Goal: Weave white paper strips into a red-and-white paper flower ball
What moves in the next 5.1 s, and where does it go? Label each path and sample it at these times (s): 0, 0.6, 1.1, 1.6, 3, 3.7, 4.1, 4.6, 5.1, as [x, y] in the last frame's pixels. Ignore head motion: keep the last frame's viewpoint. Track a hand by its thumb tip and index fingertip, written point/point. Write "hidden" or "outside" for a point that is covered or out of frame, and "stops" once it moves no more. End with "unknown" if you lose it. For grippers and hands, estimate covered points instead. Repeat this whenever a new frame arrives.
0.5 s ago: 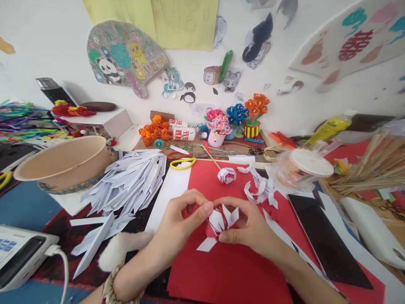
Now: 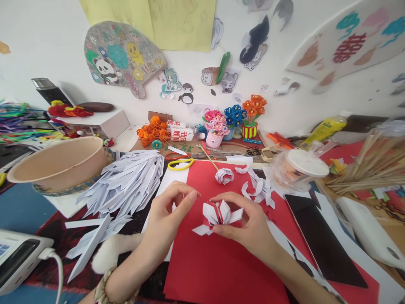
red-and-white woven paper flower ball: [219, 215] [221, 209] [220, 209] [223, 219] [218, 219] [218, 218] [218, 222] [212, 215] [210, 218]
left hand: [198, 194]/[197, 202] [211, 198]/[207, 209] [216, 213]/[213, 211] [218, 218]/[214, 219] [221, 218]/[222, 223] [221, 213]/[218, 218] [220, 216]/[218, 223] [217, 211]/[212, 218] [215, 208]/[207, 213]
right hand: [209, 227]/[210, 204] [211, 219]/[216, 199] [211, 216]/[213, 200] [212, 232]/[211, 210] [215, 212]/[224, 221] [216, 206]/[223, 216] [215, 212]/[222, 221] [213, 218]/[216, 219] [209, 215]/[214, 220]

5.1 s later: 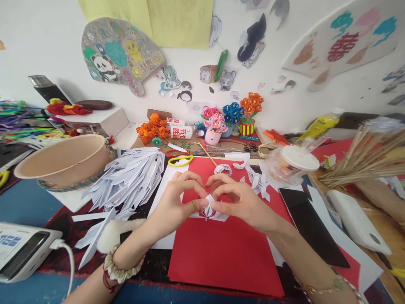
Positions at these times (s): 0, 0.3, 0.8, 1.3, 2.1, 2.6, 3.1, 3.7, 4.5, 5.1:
red-and-white woven paper flower ball: [209, 209] [206, 194] [213, 192] [214, 198] [215, 208] [216, 207] [216, 191] [219, 189] stops
left hand: [213, 199]/[206, 204] [209, 186]/[204, 190] [215, 188]/[211, 191] [217, 191]/[212, 193] [220, 197]/[219, 194] [217, 195]/[214, 205] [206, 182]/[207, 189] [214, 184]/[208, 191] [215, 185]/[211, 196] [214, 187]/[210, 195]
right hand: [208, 206]/[213, 210] [204, 192]/[210, 194] [213, 187]/[218, 191] [210, 186]/[214, 195] [213, 201]/[218, 201] [217, 200]/[213, 202] [214, 200]/[215, 174] [211, 204]/[212, 178] stops

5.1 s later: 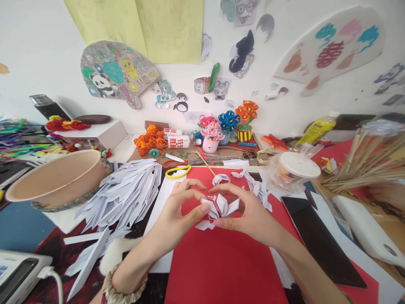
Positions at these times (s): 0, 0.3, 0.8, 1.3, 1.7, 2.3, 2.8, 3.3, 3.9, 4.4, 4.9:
red-and-white woven paper flower ball: [218, 208] [218, 207] [216, 210] [217, 211] [218, 209] [219, 205] [220, 201] [218, 196] [215, 204] [210, 199] [206, 195]
left hand: [211, 203]/[208, 211] [209, 202]/[207, 213] [207, 199]/[207, 211] [209, 202]/[206, 213] [210, 197]/[208, 208] [203, 190]/[206, 201] [218, 213]/[215, 192] [208, 202]/[209, 189] [204, 200]/[209, 201] [205, 207]/[210, 211] [205, 206]/[211, 207]
right hand: [209, 222]/[208, 193] [210, 221]/[208, 193] [210, 225]/[209, 194] [206, 231]/[204, 199] [208, 229]/[204, 201] [210, 222]/[209, 192] [218, 206]/[214, 187] [214, 205]/[217, 187] [214, 201]/[211, 195] [212, 204]/[214, 201] [220, 200]/[215, 204]

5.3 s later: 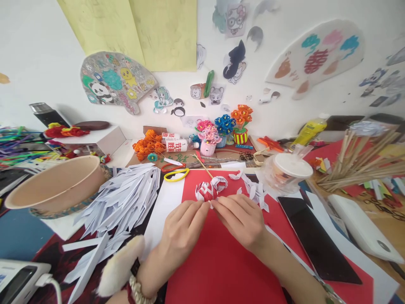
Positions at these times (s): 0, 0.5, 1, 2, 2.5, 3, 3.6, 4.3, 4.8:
red-and-white woven paper flower ball: [205, 193] [204, 204] [205, 206] [205, 201] [205, 204] [204, 204] [205, 207] [206, 204] [211, 218]
left hand: [203, 212]/[212, 207] [204, 230]/[209, 222] [205, 232]/[211, 226] [202, 218]/[206, 216] [204, 224]/[208, 221] [205, 230]/[211, 221] [201, 228]/[207, 224] [199, 212]/[206, 218] [208, 205]/[209, 212]
right hand: [217, 205]/[212, 206] [214, 222]/[213, 224] [217, 227]/[216, 232] [217, 213]/[212, 215] [217, 217]/[213, 220] [220, 220]/[215, 221] [218, 224]/[218, 232] [216, 214]/[212, 217] [214, 207]/[215, 217]

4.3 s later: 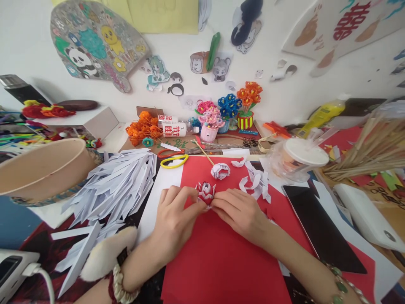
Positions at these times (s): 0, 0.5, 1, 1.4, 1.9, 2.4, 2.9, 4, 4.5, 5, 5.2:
red-and-white woven paper flower ball: [206, 193] [211, 209] [212, 206] [212, 202] [213, 204] [215, 201] [215, 209] [219, 206] [219, 204] [216, 204] [215, 208]
left hand: [197, 201]/[205, 208] [208, 195]/[209, 202] [206, 196]/[208, 202] [207, 191]/[210, 197] [206, 195]/[209, 200] [213, 192]/[209, 201] [217, 197]/[208, 205] [214, 197]/[217, 198] [225, 207]/[224, 200] [217, 202]/[215, 198] [213, 201]/[215, 201]
right hand: [216, 204]/[211, 207] [216, 198]/[216, 208] [216, 197]/[218, 206] [213, 198]/[218, 206] [212, 198]/[217, 201] [208, 214]/[203, 189] [211, 227]/[201, 193] [212, 224]/[211, 182] [214, 217]/[206, 188] [219, 199]/[215, 197] [218, 198]/[214, 202]

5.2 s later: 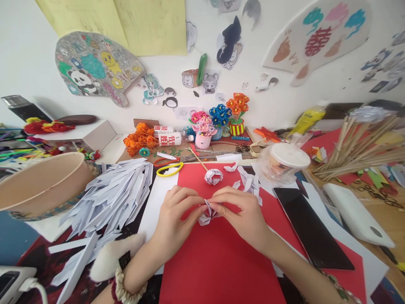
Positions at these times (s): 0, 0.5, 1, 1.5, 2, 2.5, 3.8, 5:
red-and-white woven paper flower ball: [207, 213] [204, 205] [205, 205] [206, 213] [201, 198] [199, 207] [201, 211] [204, 181]
left hand: [206, 207]/[207, 207] [210, 207]/[209, 205] [202, 201]/[205, 203] [201, 199]/[204, 207] [199, 222]/[206, 212] [200, 234]/[202, 228] [204, 234]/[206, 235] [203, 178]/[202, 181]
right hand: [210, 204]/[206, 208] [212, 203]/[210, 210] [213, 198]/[210, 204] [212, 198]/[213, 206] [216, 210]/[212, 208] [211, 227]/[213, 230] [214, 228]/[214, 232] [205, 178]/[207, 181]

